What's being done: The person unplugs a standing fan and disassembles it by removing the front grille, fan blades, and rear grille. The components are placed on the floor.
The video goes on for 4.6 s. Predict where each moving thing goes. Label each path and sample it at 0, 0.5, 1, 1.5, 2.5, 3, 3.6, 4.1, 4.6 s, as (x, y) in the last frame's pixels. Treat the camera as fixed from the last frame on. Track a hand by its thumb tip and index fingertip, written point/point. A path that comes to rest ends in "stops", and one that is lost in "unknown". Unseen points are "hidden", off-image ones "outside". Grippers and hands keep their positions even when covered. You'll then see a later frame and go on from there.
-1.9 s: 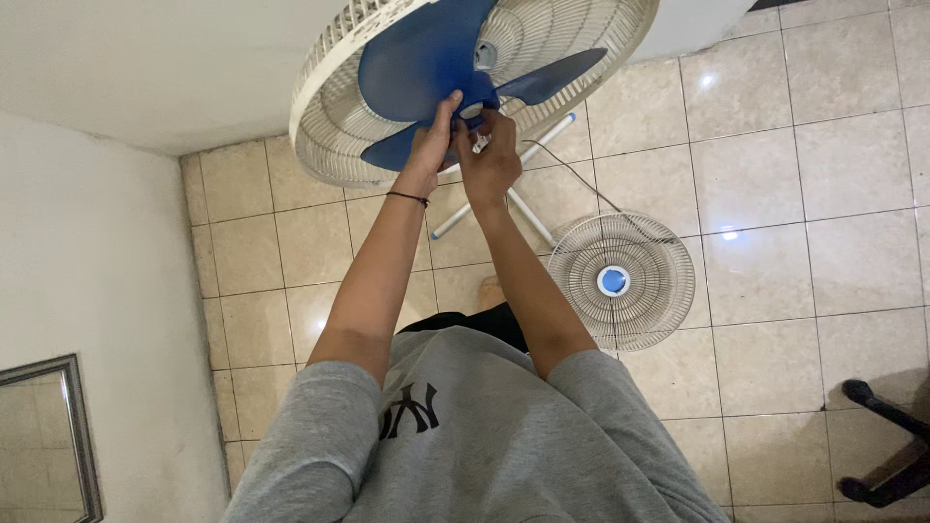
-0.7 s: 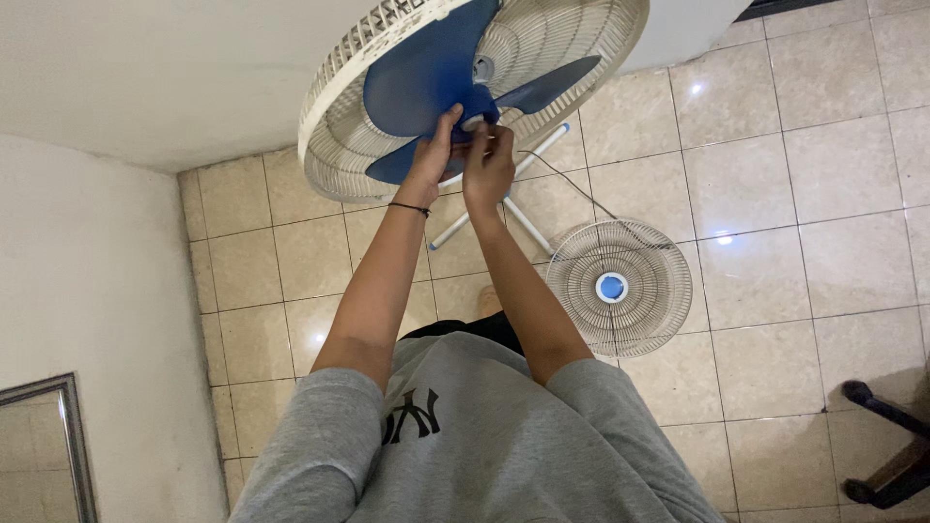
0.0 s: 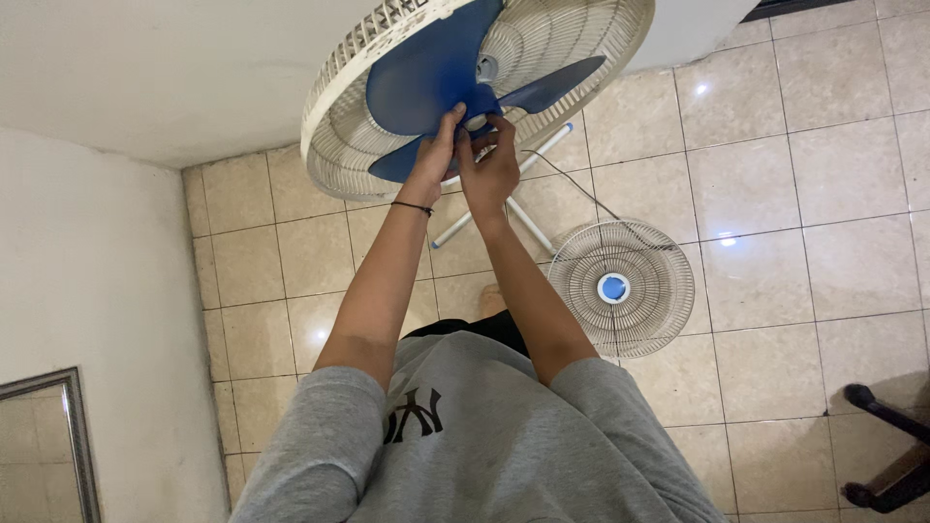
left hand: (459, 107)/(466, 129) (458, 107)/(465, 123) (459, 108)/(470, 121) (461, 110)/(470, 129) (461, 111)/(470, 130) (454, 116)/(463, 139) (450, 125)/(472, 146) stops
right hand: (463, 133)/(488, 120) (466, 134)/(491, 122) (474, 136)/(491, 126) (472, 137)/(490, 132) (477, 136)/(487, 133) (475, 132)/(483, 137) (483, 132)/(489, 138) (469, 139)/(490, 131) (472, 138)/(495, 133)

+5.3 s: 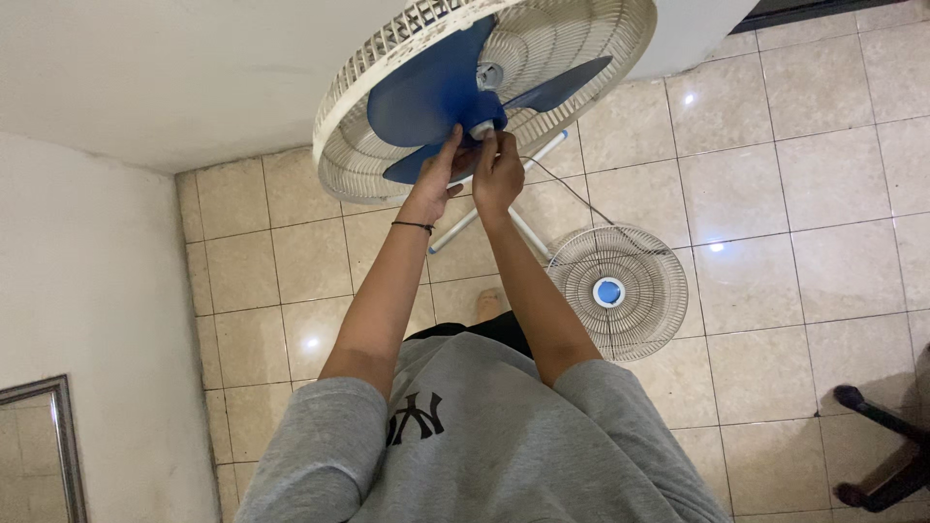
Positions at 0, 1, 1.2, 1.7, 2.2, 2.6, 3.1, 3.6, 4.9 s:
small white blade cap nut: (482, 131) (581, 241) (604, 300) (588, 373) (569, 372) (568, 364) (575, 383) (575, 383) hidden
blue three-blade fan propeller: (481, 112) (481, 112) (481, 112) (481, 112) (481, 112) (481, 112) (481, 112) (481, 112) (529, 165)
left hand: (454, 128)/(472, 149) (547, 224)/(551, 230) (583, 293)/(579, 296) (568, 365)/(565, 362) (544, 365)/(544, 355) (546, 356)/(548, 347) (544, 378)/(542, 369) (580, 381)/(579, 375) (503, 197)/(497, 178)
right hand: (487, 130)/(489, 133) (572, 245)/(585, 236) (595, 301)/(607, 294) (578, 371)/(592, 369) (559, 370)/(570, 374) (559, 362)/(571, 365) (553, 377)/(563, 380) (592, 379)/(594, 380) (509, 193)/(553, 167)

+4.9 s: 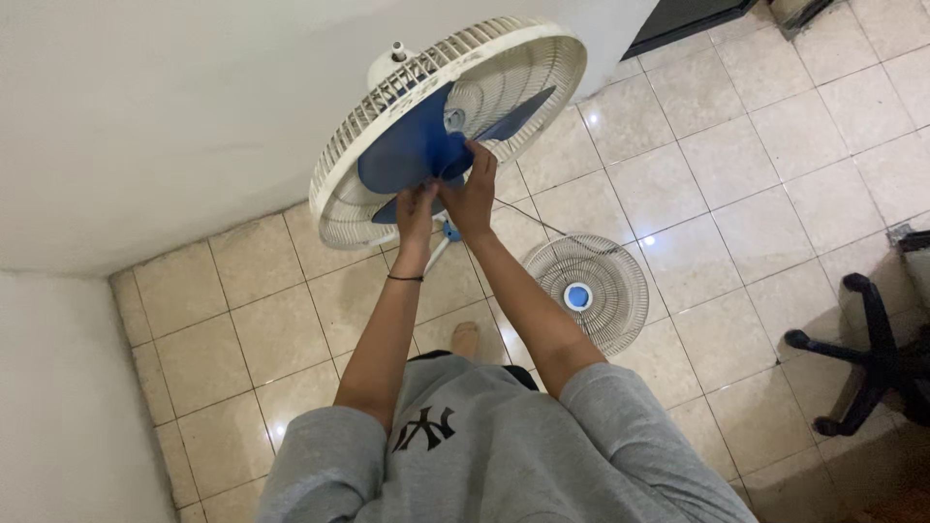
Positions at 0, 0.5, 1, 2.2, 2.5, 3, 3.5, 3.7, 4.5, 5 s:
blue three-blade fan propeller: (450, 157) (456, 158) (466, 163) (575, 308) (596, 384) (592, 454) (581, 430) (575, 413) (567, 405) (564, 402)
left hand: (431, 184)/(422, 171) (449, 196)/(427, 169) (472, 149)/(471, 109) (571, 299)/(587, 250) (576, 340)/(590, 327) (545, 344)/(547, 335) (515, 409)/(520, 388) (522, 408)/(528, 389) (524, 398)/(532, 382) (524, 400)/(531, 382)
right hand: (434, 173)/(468, 137) (436, 176)/(472, 145) (447, 173)/(465, 153) (547, 310)/(587, 292) (570, 394)/(603, 372) (567, 460)/(596, 438) (556, 432)/(580, 421) (553, 413)/(577, 406) (548, 402)/(572, 403) (546, 401)/(570, 401)

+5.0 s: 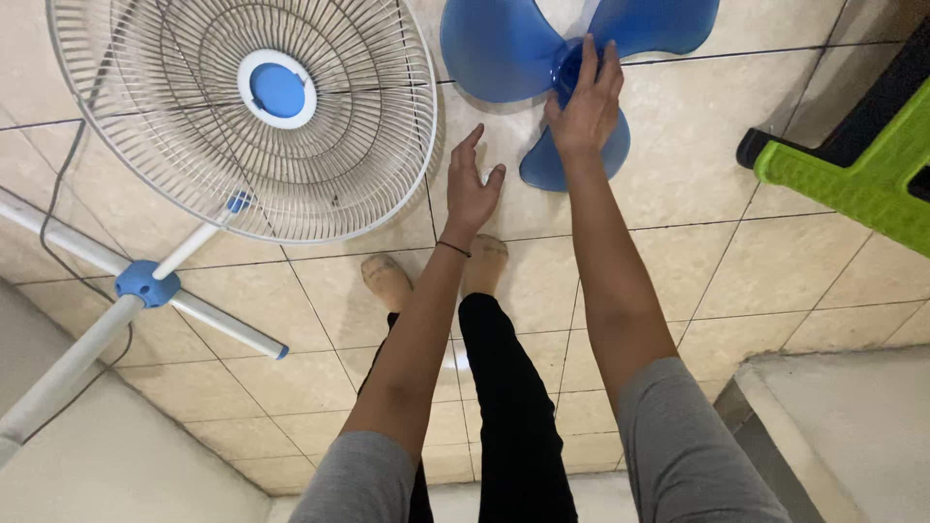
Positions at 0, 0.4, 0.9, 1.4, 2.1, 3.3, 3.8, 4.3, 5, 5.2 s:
blue three-blade fan propeller: (575, 70) (919, 7) (919, 7) (919, 7) hidden hidden hidden hidden hidden hidden
left hand: (502, 169)/(481, 125) (533, 236)/(510, 194) outside outside outside unknown
right hand: (554, 96)/(592, 39) (545, 186)/(561, 174) outside unknown

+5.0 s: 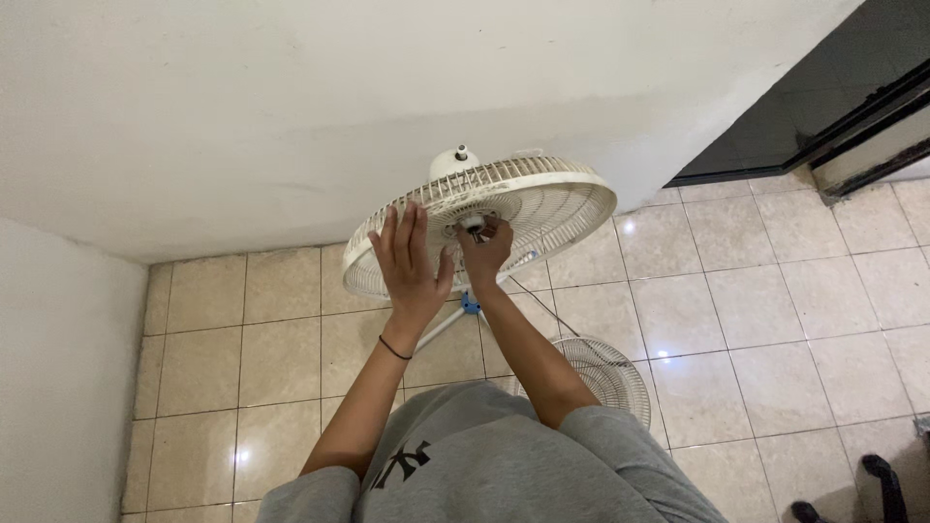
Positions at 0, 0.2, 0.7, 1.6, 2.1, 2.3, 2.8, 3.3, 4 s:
left hand: (446, 246)/(420, 210) (439, 262)/(419, 239) (442, 246)/(445, 235) (442, 226)/(454, 238) (446, 231)/(452, 247) (441, 233)/(453, 245) stops
right hand: (462, 224)/(486, 220) (470, 224)/(490, 219) (460, 228)/(475, 222) stops

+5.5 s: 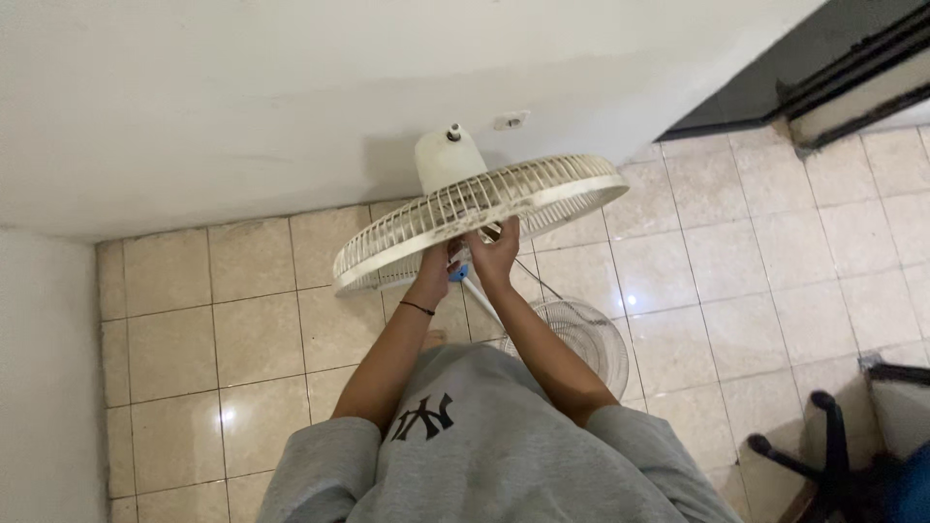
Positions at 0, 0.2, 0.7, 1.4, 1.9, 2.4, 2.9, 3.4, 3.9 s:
white grille locking ring: (474, 235) (474, 238) (486, 234) (480, 237) (491, 241) (500, 266) (525, 312) (538, 423) (522, 448)
left hand: (451, 230)/(457, 238) (455, 228)/(460, 236) (455, 227)/(464, 234) (463, 231)/(469, 234) (472, 243)/(477, 244) (470, 256)/(479, 261) (497, 303)/(502, 317) (525, 415)/(523, 410) (512, 440)/(512, 433)
right hand: (474, 224)/(489, 215) (488, 217)/(486, 222) (475, 228)/(496, 219) (469, 240)/(493, 221) (479, 249)/(494, 235) (484, 261)/(512, 246) (513, 317)/(547, 308) (533, 427)/(560, 426) (518, 445)/(535, 451)

